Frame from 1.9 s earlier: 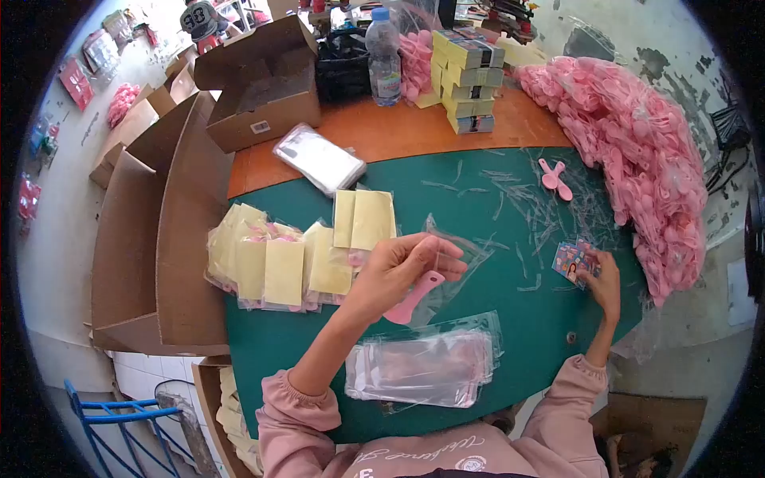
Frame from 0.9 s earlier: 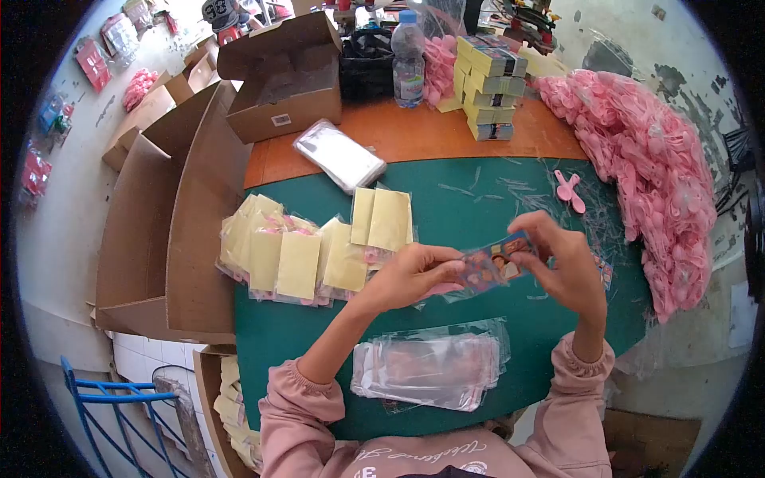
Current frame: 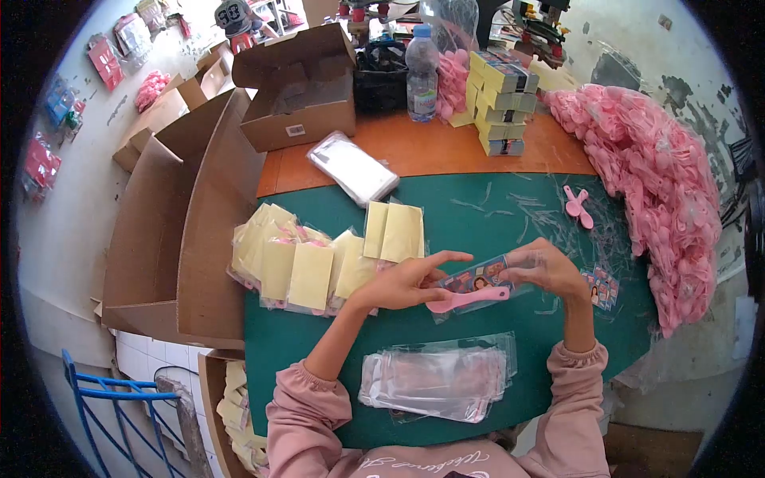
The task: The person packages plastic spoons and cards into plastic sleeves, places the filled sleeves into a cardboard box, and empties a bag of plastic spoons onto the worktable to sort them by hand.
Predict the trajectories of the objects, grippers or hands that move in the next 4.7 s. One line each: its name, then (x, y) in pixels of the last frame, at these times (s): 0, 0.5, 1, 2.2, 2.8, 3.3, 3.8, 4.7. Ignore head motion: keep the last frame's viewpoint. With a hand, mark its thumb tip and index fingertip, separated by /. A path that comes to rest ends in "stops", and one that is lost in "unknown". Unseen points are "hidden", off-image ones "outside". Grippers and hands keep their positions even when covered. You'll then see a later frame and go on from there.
clear plastic sleeve: (478, 288) (462, 232) (460, 230) (456, 244) (458, 252) (465, 248) (463, 254) (437, 256)
pink plastic spoon: (467, 299) (467, 249) hidden hidden (468, 269) (479, 268) (479, 277) hidden
picture card with yellow back: (476, 280) (464, 220) (462, 219) (456, 237) (458, 240) (464, 241) (462, 249) (438, 251)
left hand: (448, 301)/(467, 257) (445, 263)/(437, 243) (431, 271)/(431, 258) (444, 274)/(445, 261) (453, 278)/(461, 275) (454, 280)/(459, 274) (454, 284)/(447, 282) (468, 351)/(461, 334)
right hand: (504, 281)/(503, 275) (479, 278)/(478, 256) (457, 278)/(456, 267) (448, 298)/(451, 291) (590, 228)/(591, 219) (486, 276)/(487, 270) (485, 270)/(492, 268) (590, 234)/(592, 231)

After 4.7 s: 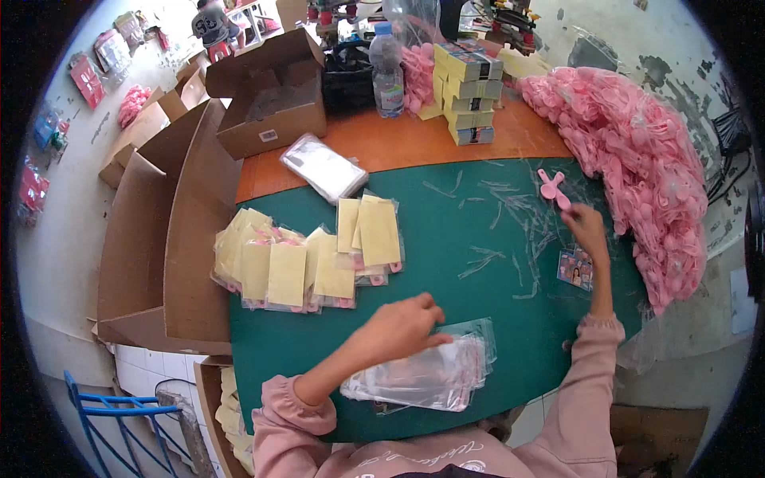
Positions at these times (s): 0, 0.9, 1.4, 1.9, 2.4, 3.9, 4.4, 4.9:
clear plastic sleeve: hidden (434, 354) (433, 352) (433, 355) (434, 352) (445, 331) (451, 316) (470, 296)
pink plastic spoon: (552, 185) (589, 200) (589, 206) (593, 207) (575, 225) (494, 284) (492, 287) (485, 285)
left hand: (443, 339)/(435, 322) (450, 329)/(452, 317) (455, 334)/(455, 331) (454, 335)/(459, 328) (452, 324)/(452, 318) (455, 317)/(460, 293) (454, 306)/(460, 287) (460, 293)/(466, 291)
right hand: (567, 215)/(568, 212) (587, 196)/(582, 197) (586, 196)/(582, 187) (596, 187)/(588, 188) (588, 199)/(589, 201) (523, 265)/(532, 255) (518, 268)/(526, 257) (509, 264)/(516, 250)

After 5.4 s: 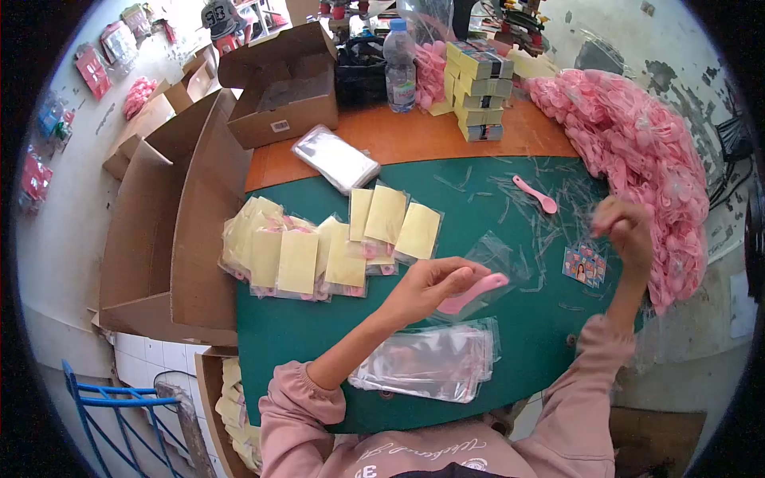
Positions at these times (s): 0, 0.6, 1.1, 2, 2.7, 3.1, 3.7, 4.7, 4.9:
clear plastic sleeve: (480, 275) (435, 261) (447, 231) (467, 284) (445, 302) (461, 275) (484, 243) (451, 254) (454, 261)
pink plastic spoon: (473, 293) (419, 271) (424, 277) (458, 301) (428, 318) (448, 285) hidden hidden (465, 272)
picture card with yellow back: (585, 264) (585, 264) (580, 263) (503, 274) (472, 291) (462, 269) (471, 223) (453, 241) (453, 242)
left hand: (470, 271)/(483, 273) (381, 229)/(409, 235) (421, 224)/(441, 233) (468, 276)/(471, 277) (464, 286)/(468, 241) (430, 279)/(441, 227) (451, 261)/(447, 247) (433, 283)/(438, 263) (435, 281)/(442, 272)
right hand: (620, 223)/(604, 224) (600, 222)/(601, 211) (587, 281)/(593, 266) (523, 281)/(517, 251) (485, 286)/(478, 276) (486, 273)/(498, 268) (492, 253)/(496, 238) (447, 307)/(453, 299) (522, 288)/(524, 283)

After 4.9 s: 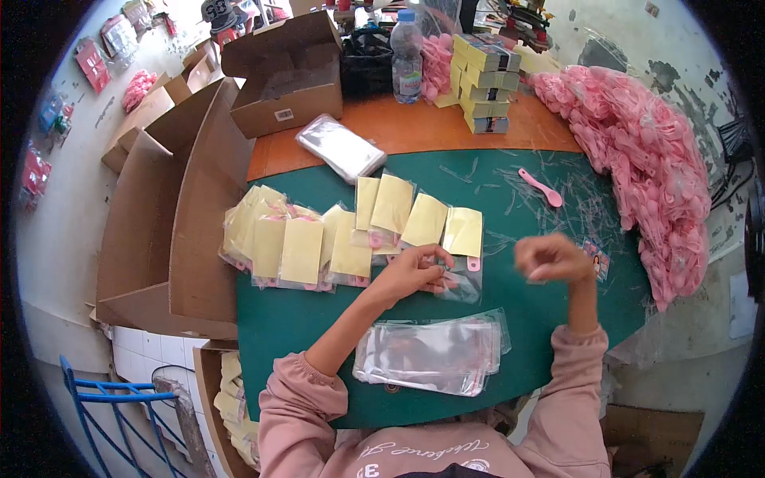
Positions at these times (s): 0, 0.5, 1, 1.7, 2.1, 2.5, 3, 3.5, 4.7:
clear plastic sleeve: (463, 251) (466, 241) (469, 246) (463, 249) (463, 247) (422, 204) (332, 202) stops
pink plastic spoon: (473, 263) (478, 256) (483, 256) (478, 272) (478, 271) (446, 242) hidden hidden hidden
picture card with yellow back: (463, 232) (465, 228) (467, 229) (463, 242) (463, 240) (422, 196) (331, 197) stops
pink plastic spoon: (541, 188) (541, 188) (541, 188) (541, 188) (541, 188) (541, 188) (545, 188) (521, 198) (456, 154)
left hand: (442, 271)/(450, 263) (449, 258)/(460, 258) (452, 267)/(461, 260) (451, 272)/(443, 264) (451, 272)/(449, 255) (405, 246)/(411, 211) (436, 292)/(431, 274) (509, 198)/(499, 178) (405, 157)/(405, 158)
right hand: (533, 279)/(534, 273) (517, 264)/(511, 248) (492, 270)/(492, 259) (485, 271)/(492, 266) (484, 272)/(486, 256) (594, 208)/(588, 201) (544, 181)/(543, 174) (515, 211)/(518, 201) (532, 218)/(537, 192)

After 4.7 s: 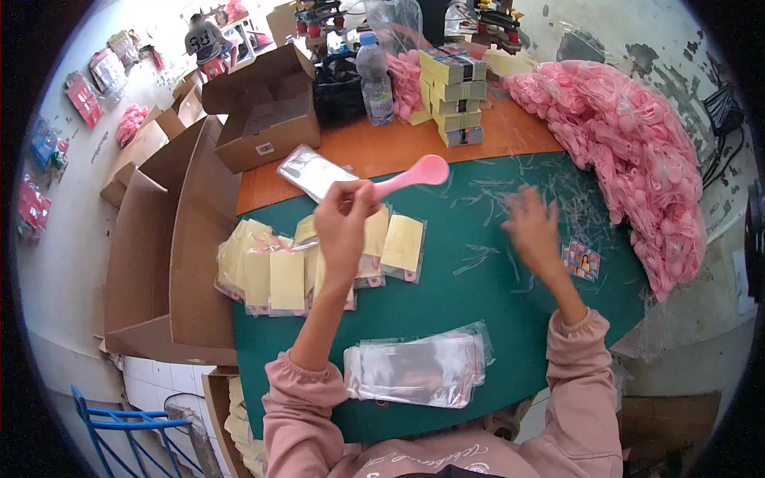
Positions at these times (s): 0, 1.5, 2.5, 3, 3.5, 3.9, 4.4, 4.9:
pink plastic spoon: (409, 178) (307, 167) (336, 186) (461, 272) (516, 293) (507, 289) (488, 289) (474, 294)
clear plastic sleeve: hidden hidden hidden hidden (430, 356) (438, 335) (440, 314) (454, 305)
clear plastic strip scraps: (544, 209) (566, 194) stops
left hand: (366, 185)/(368, 186) (265, 175)/(270, 173) (288, 176)/(289, 174) (445, 252)/(441, 234) (460, 331)/(452, 315) (450, 318)/(445, 308) (443, 299)/(443, 287) (452, 301)/(457, 311)
right hand: (510, 227)/(512, 199) (609, 121)/(592, 120) (598, 166)/(593, 155) (494, 247)/(478, 196) (526, 258)/(519, 252) (540, 271)/(539, 261) (522, 265)/(525, 260) (519, 272)/(506, 269)

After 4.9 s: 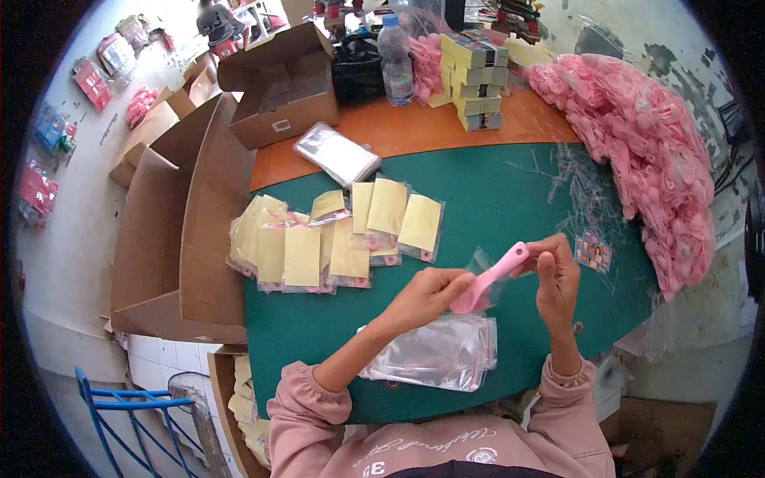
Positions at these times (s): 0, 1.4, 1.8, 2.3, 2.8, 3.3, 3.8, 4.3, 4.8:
pink plastic spoon: (490, 277) (427, 292) (428, 292) (430, 291) (430, 291) (432, 293) (437, 286) (441, 291) (426, 287)
clear plastic sleeve: (472, 287) (451, 268) (453, 268) (454, 268) (453, 268) (452, 273) (452, 276) (465, 276) (451, 265)
picture card with yellow back: (593, 252) (591, 251) (594, 251) (592, 248) (599, 215) (544, 218) (516, 234) (474, 267) (460, 254)
left hand: (471, 282)/(474, 293) (443, 240)/(463, 254) (446, 242)/(464, 255) (448, 242)/(466, 256) (449, 245)/(468, 256) (459, 248)/(475, 259) (461, 252)/(473, 262) (462, 259)/(464, 266) (447, 244)/(451, 249)
right hand: (540, 255)/(527, 252) (592, 252)/(596, 223) (628, 218)/(626, 208) (604, 263)/(610, 240) (621, 215)/(619, 208) (571, 212)/(569, 206) (552, 222)/(552, 215) (542, 247)/(540, 239) (593, 194)/(594, 184)

